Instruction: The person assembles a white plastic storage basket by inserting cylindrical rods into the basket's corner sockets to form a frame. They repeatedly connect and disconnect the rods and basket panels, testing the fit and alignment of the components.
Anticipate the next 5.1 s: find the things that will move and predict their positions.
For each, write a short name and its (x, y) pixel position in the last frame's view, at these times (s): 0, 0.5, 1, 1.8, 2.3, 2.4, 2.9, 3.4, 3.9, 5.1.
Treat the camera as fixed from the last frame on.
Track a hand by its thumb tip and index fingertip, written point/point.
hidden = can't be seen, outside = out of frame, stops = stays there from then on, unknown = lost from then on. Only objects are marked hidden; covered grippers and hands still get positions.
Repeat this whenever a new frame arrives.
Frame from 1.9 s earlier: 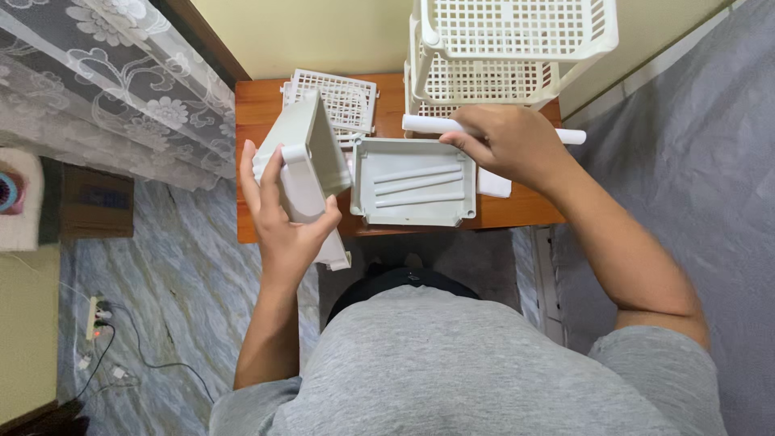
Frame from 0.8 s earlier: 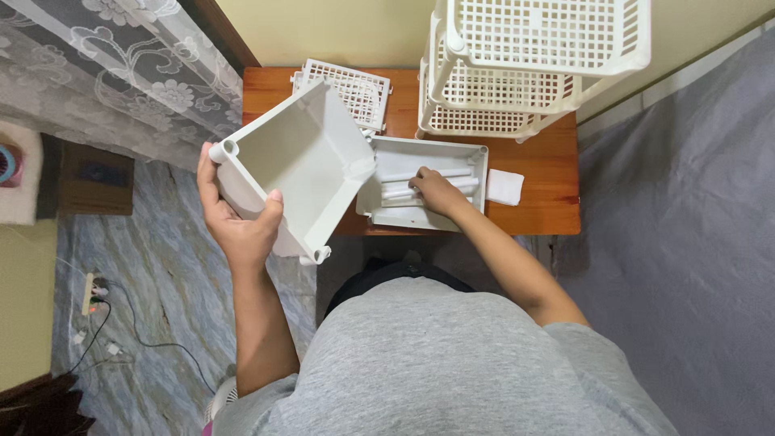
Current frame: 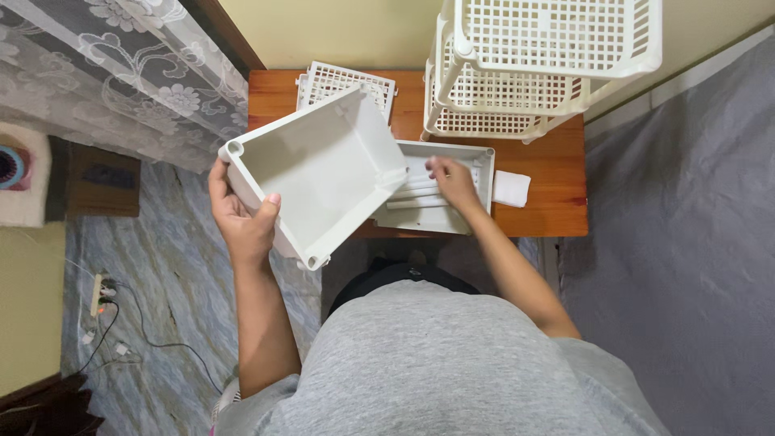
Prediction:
white solid plastic tray: (314, 173) (402, 184) (440, 176) (394, 179) (319, 165) (309, 168) (286, 167) (292, 190) hidden hidden
white solid plastic tray with rods: (434, 189) (434, 189) (434, 189) (434, 189) (445, 186) (450, 189) (512, 197) (404, 185) (308, 187) (299, 184)
left hand: (275, 193)/(228, 151) (311, 190)/(307, 140) (352, 173)/(355, 152) (322, 185)/(320, 162) (251, 190)/(246, 169) (242, 190)/(239, 168) (217, 184)/(215, 164) (266, 190)/(266, 174) (247, 179)/(261, 172) (257, 192)/(254, 177)
right hand: (432, 160)/(428, 166) (504, 142)/(472, 132) (532, 170)/(526, 145) (495, 176)/(507, 169) (490, 194)/(498, 192) (498, 193)/(507, 193) (585, 209)/(590, 210) (491, 189)/(495, 182) (387, 182)/(393, 177) (361, 188)/(371, 180)

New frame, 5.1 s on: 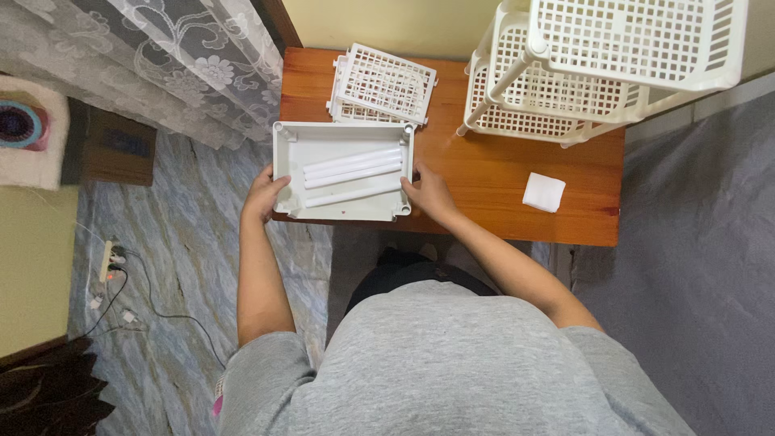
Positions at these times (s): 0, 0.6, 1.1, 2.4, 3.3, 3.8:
white solid plastic tray with rods: (343, 171) (346, 168) (339, 172) (383, 162) stops
white three-tier basket rack: (581, 73) (581, 73) (581, 73) (581, 73) (581, 73) (570, 48)
left hand: (291, 175)/(288, 159) (288, 168)/(288, 153) (287, 165)/(285, 147) (432, 189)/(434, 178) outside outside
right hand: (400, 178)/(410, 171) (391, 172)/(401, 144) (396, 179)/(400, 169) (524, 215)/(511, 214) (769, 37)/(754, 28) (746, 6)/outside

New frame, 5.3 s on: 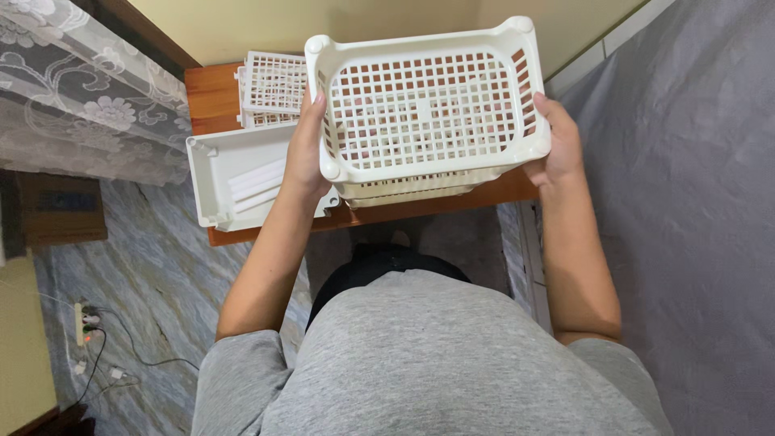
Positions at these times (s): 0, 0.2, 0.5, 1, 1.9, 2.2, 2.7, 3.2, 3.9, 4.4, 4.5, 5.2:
white three-tier basket rack: (424, 121) (421, 123) (414, 125) (400, 125) (390, 128) stops
left hand: (320, 97)/(327, 69) (318, 105)/(327, 79) (312, 110)/(324, 83) (297, 112)/(310, 87) (286, 114)/(301, 89) (285, 116)/(298, 88) (278, 121)/(293, 101) (280, 159)/(269, 135) (268, 185)/(282, 143) (304, 199)/(316, 182) (306, 197)/(318, 183) (315, 199)/(316, 174)
right hand: (540, 96)/(510, 90) (534, 103)/(505, 96) (528, 105)/(500, 98) (514, 105)/(485, 99) (501, 112)/(474, 106) (499, 112)/(473, 106) (505, 112)/(482, 103) (522, 135)/(530, 114) (515, 140)/(514, 112) (427, 171)/(443, 143) (409, 180)/(426, 142) (302, 213)/(272, 166)

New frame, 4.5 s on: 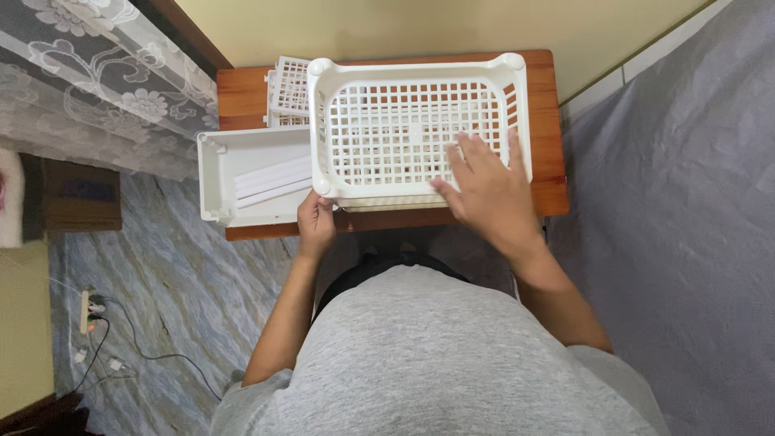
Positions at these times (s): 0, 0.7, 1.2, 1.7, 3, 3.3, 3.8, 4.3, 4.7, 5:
white three-tier basket rack: (415, 133) (415, 133) (446, 130) (481, 131) (349, 125) (339, 126) (330, 123) (334, 125) (345, 129) (355, 139)
left hand: (326, 194)/(337, 183) (334, 197)/(336, 174) (365, 191)/(371, 184) (438, 199)/(427, 181) (419, 196)/(390, 185) (412, 203)/(378, 194) (401, 204)/(369, 190) (408, 201)/(375, 190) (423, 235)/(407, 180) (379, 88)/(343, 12)
right hand: (431, 183)/(449, 147) (324, 209)/(300, 161) (365, 196)/(346, 160) (459, 196)/(471, 158) (484, 196)/(476, 144) (479, 198)/(471, 170) (492, 193)/(485, 168) (489, 187)/(481, 164) (497, 203)/(490, 179) (500, 216)/(493, 191)

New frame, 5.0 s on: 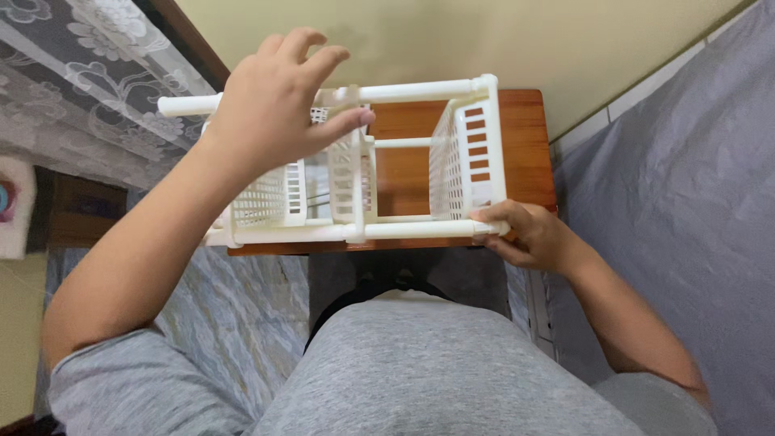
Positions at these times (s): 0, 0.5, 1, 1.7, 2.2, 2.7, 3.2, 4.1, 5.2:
white three-tier basket rack: (351, 163) (348, 187) (347, 191) (351, 178) (351, 168) (353, 166) (352, 168) (350, 154) (360, 173)
left hand: (369, 122)/(340, 55) (365, 140)/(348, 120) (375, 165)/(349, 144) (382, 186)/(354, 169) (381, 188)/(355, 170) (380, 191)/(359, 169) (378, 194)/(365, 168) (367, 188)/(342, 171) (376, 101)/(366, 55)
right hand: (483, 242)/(476, 218) (478, 263)/(471, 235) (510, 197)/(525, 91) (461, 175)/(462, 167) (463, 178)/(465, 168) (466, 183)/(467, 170) (467, 186)/(468, 173) (502, 173)/(500, 158) (514, 250)/(518, 219)

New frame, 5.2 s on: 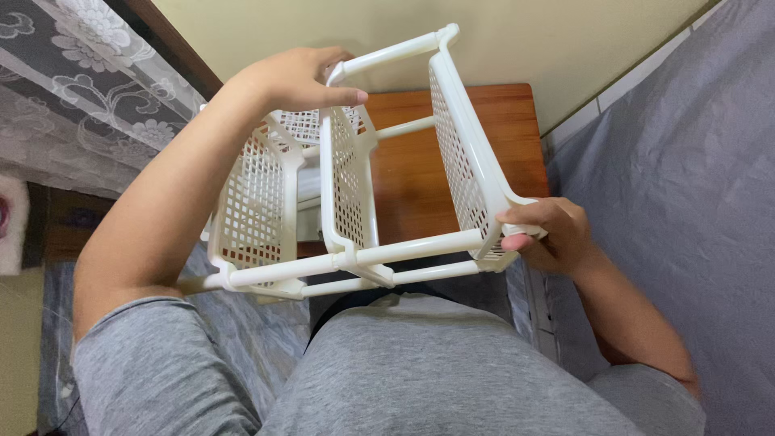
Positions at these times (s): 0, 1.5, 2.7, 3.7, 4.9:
white three-tier basket rack: (348, 176) (335, 162) (338, 166) (327, 146) (323, 142)
left hand: (361, 102)/(349, 55) (319, 81)/(312, 57) (358, 189)/(357, 165) (381, 200)/(340, 191) (382, 210)/(342, 197)
right hand: (505, 248)/(508, 216) (462, 271)/(482, 215) (463, 181)/(471, 164) (470, 197)/(469, 167) (469, 205)/(463, 180)

